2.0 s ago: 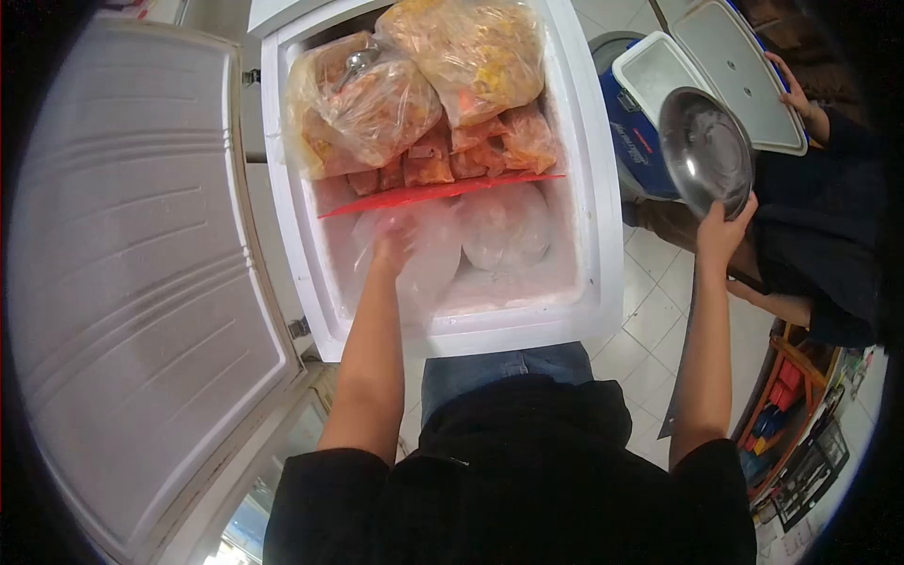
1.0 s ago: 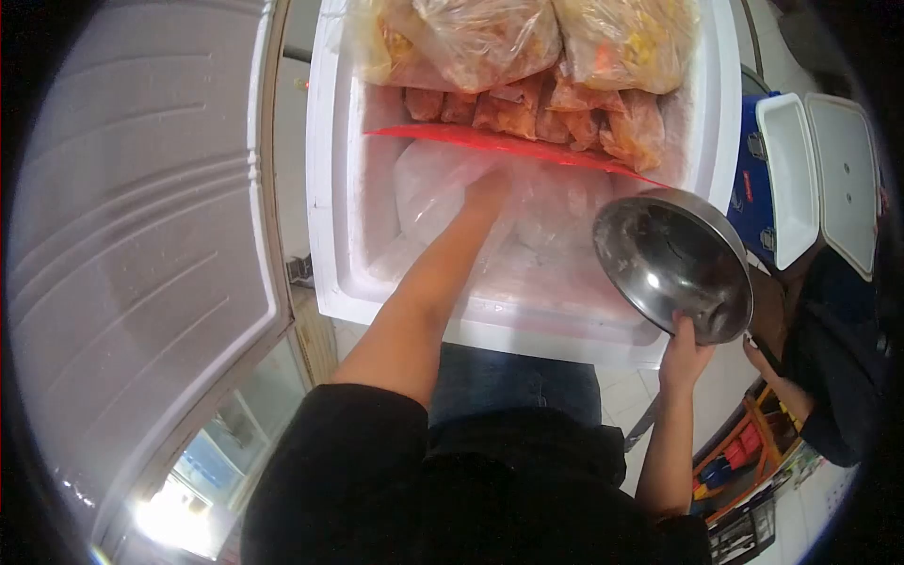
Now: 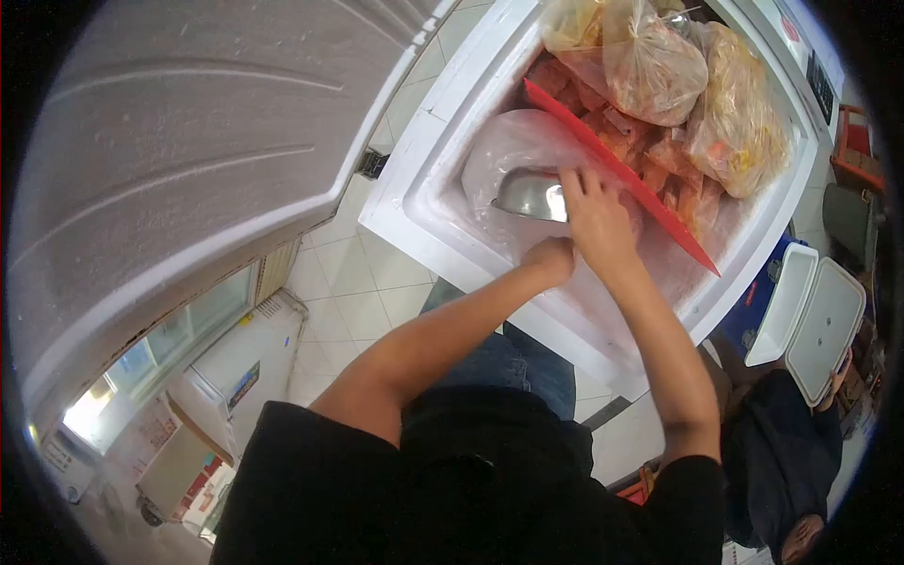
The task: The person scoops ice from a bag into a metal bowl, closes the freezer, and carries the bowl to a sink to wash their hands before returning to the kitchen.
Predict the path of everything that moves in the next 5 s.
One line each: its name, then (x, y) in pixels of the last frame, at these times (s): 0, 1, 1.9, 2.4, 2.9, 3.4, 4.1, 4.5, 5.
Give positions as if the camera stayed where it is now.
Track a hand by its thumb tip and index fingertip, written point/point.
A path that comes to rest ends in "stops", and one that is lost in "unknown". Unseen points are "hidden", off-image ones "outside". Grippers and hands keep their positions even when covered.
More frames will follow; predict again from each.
metal bowl: (537, 195) (536, 167) (531, 183) (706, 282) (818, 349) (639, 278) (383, 362) (421, 324) (406, 335)
clear plastic bag of ice: (516, 177) (522, 183) (531, 170) (551, 204) stops
small metal scoop: (726, 47) (726, 47) (726, 47) (726, 47) (726, 47) (726, 47) (735, 41) (820, 344) (826, 348)
clear bag of frozen food: (633, 56) (633, 56) (633, 56) (633, 56) (633, 56) (633, 56) (633, 56) (633, 56) (654, 42)
left hand: (573, 257)/(568, 251) (571, 268)/(574, 261) (517, 197)/(515, 173) (492, 218)/(491, 197) unknown
right hand: (582, 202)/(575, 173) (557, 155)/(547, 140) (547, 212)/(546, 195) (696, 335)/(697, 308) (800, 369)/(820, 366) (660, 333)/(677, 256) (709, 27)/(702, 40) (801, 337)/(794, 334) (701, 125)/(714, 111)

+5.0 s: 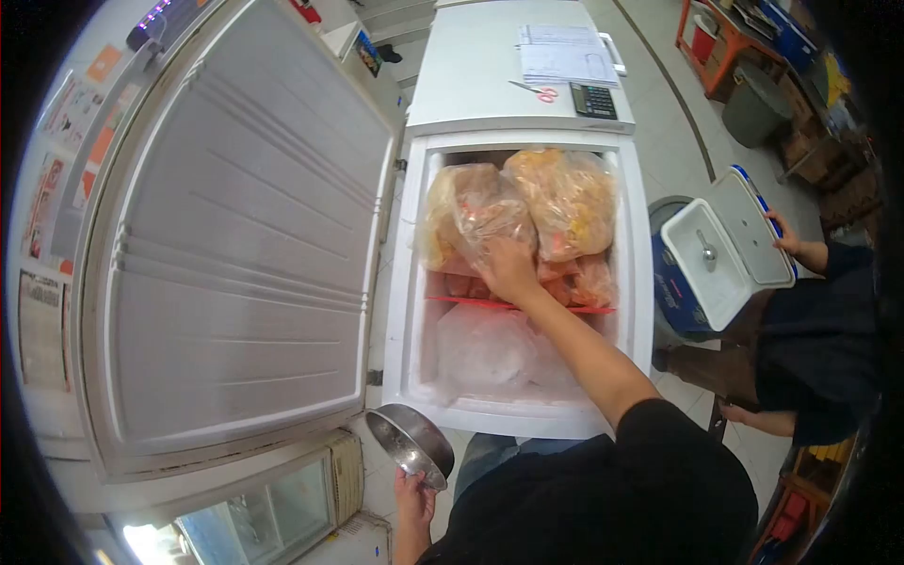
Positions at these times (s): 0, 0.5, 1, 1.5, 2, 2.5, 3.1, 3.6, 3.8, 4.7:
metal bowl: (410, 445) (383, 470) (375, 455) (539, 374) (659, 464) (713, 490) (746, 464) (724, 426) (706, 396) hidden
white chest freezer lid: (247, 247) (247, 247) (247, 247) (245, 231) (434, 326) (565, 347) (595, 320) (554, 285) (568, 283) hidden
clear bag of frozen food: (477, 219) (478, 234) (490, 255) stops
left hand: (423, 473)/(413, 455) (398, 493)/(386, 477) (387, 477)/(371, 461) (90, 439)/(85, 422) outside (646, 473)/(669, 462) (676, 430)/(675, 409) (693, 301)/(669, 279) (700, 299)/(668, 268) unknown
right hand: (487, 262)/(490, 247) (459, 272)/(453, 266) (427, 343)/(430, 309) (573, 388)/(576, 359) (665, 496)/(679, 475) (706, 519)/(718, 502) (746, 486)/(754, 471) (739, 439)/(748, 419) (720, 410)/(728, 389) unknown

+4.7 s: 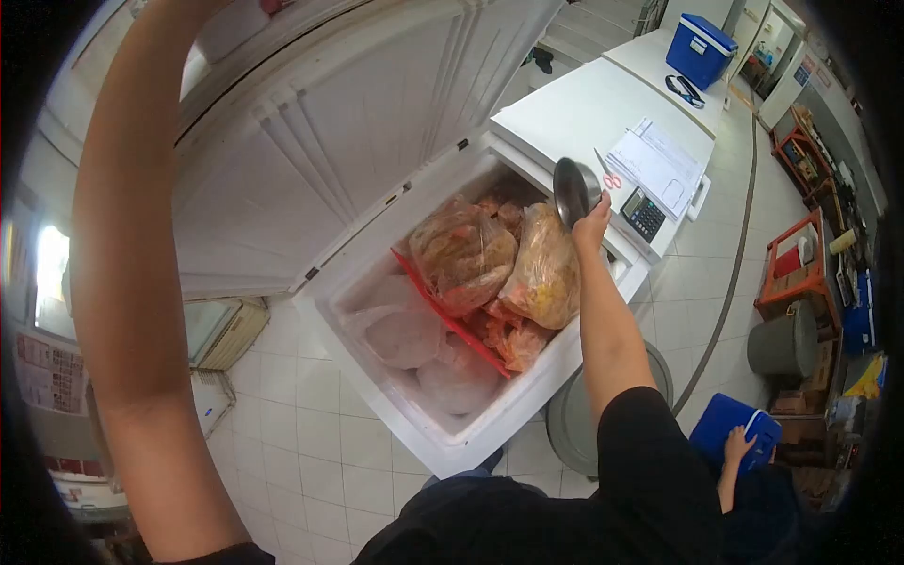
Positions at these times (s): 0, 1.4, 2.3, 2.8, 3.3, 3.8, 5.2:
metal bowl: hidden (693, 520) (769, 343) (769, 355) (770, 364) (791, 376) (834, 255)
white chest freezer lid: hidden (527, 279) (575, 205) (575, 205) hidden hidden hidden
gray-green lidded bin: (593, 417) (593, 417) (770, 347) (773, 343) (775, 340) (793, 350) (793, 350)

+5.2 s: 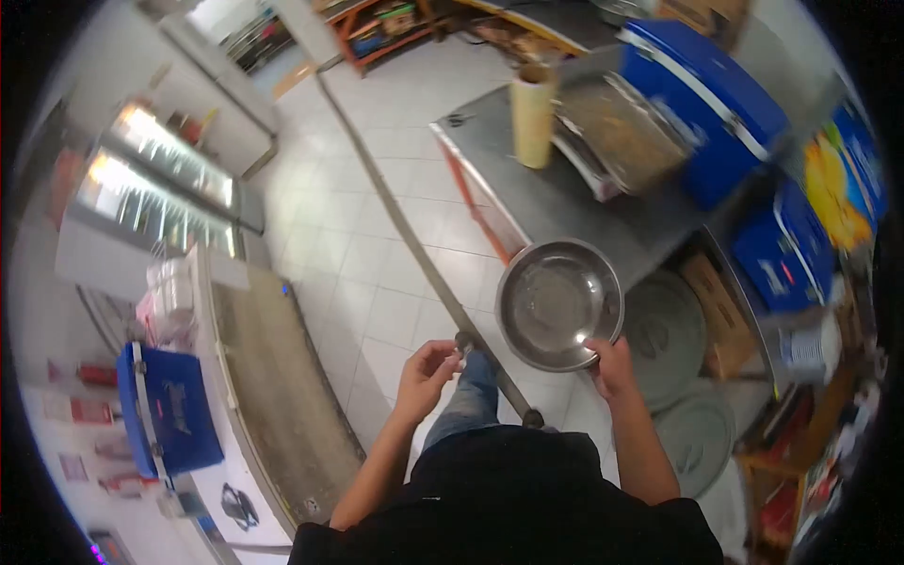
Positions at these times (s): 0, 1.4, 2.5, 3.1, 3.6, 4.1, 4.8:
metal bowl: (559, 305) (307, 61) (274, 30) (278, 27) (267, 29) (273, 25) outside
left hand: (456, 358)/(457, 346) (267, 123)/(267, 124) (253, 10)/(251, 11) (256, 40)/(255, 42) (249, 76)/(248, 78) (246, 59)/(245, 60) (254, 35)/(254, 35)
right hand: (588, 342)/(595, 317) (312, 61)/(321, 57) (277, 28)/(280, 28) (279, 26)/(285, 24) (270, 26)/(273, 25) (273, 26)/(275, 26) (281, 2)/outside

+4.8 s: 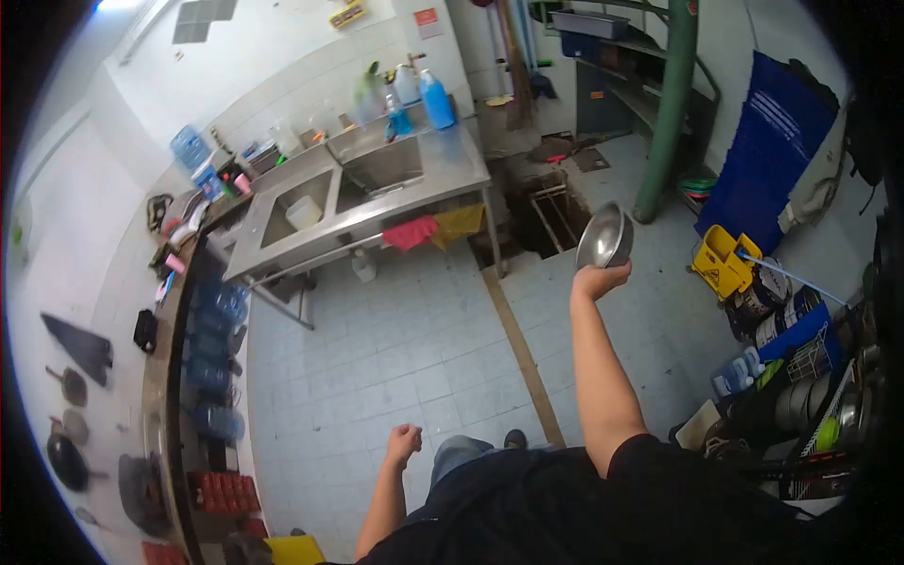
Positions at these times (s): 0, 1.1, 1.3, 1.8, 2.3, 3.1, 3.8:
left hand: (419, 427)/(418, 436) (588, 217)/(587, 222) (535, 303)/(529, 304) (507, 336)/(508, 348) (450, 330)/(458, 336) (356, 176)/(361, 187) (376, 208)/(386, 209)

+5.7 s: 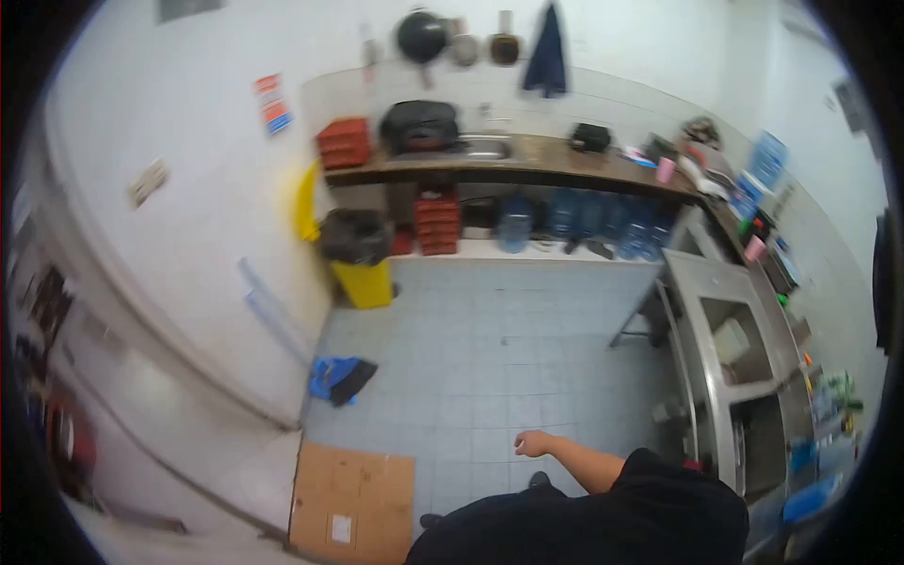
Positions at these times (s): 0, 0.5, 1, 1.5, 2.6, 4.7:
left hand: outside/(386, 564) (278, 489)/(270, 486) (106, 329)/(112, 320) (61, 378)/(63, 375) (31, 358)/(35, 354) (68, 421)/(69, 421)
right hand: (514, 454)/(514, 445) (390, 423)/(388, 407) (190, 420)/(187, 426) (99, 428)/(97, 430) unknown

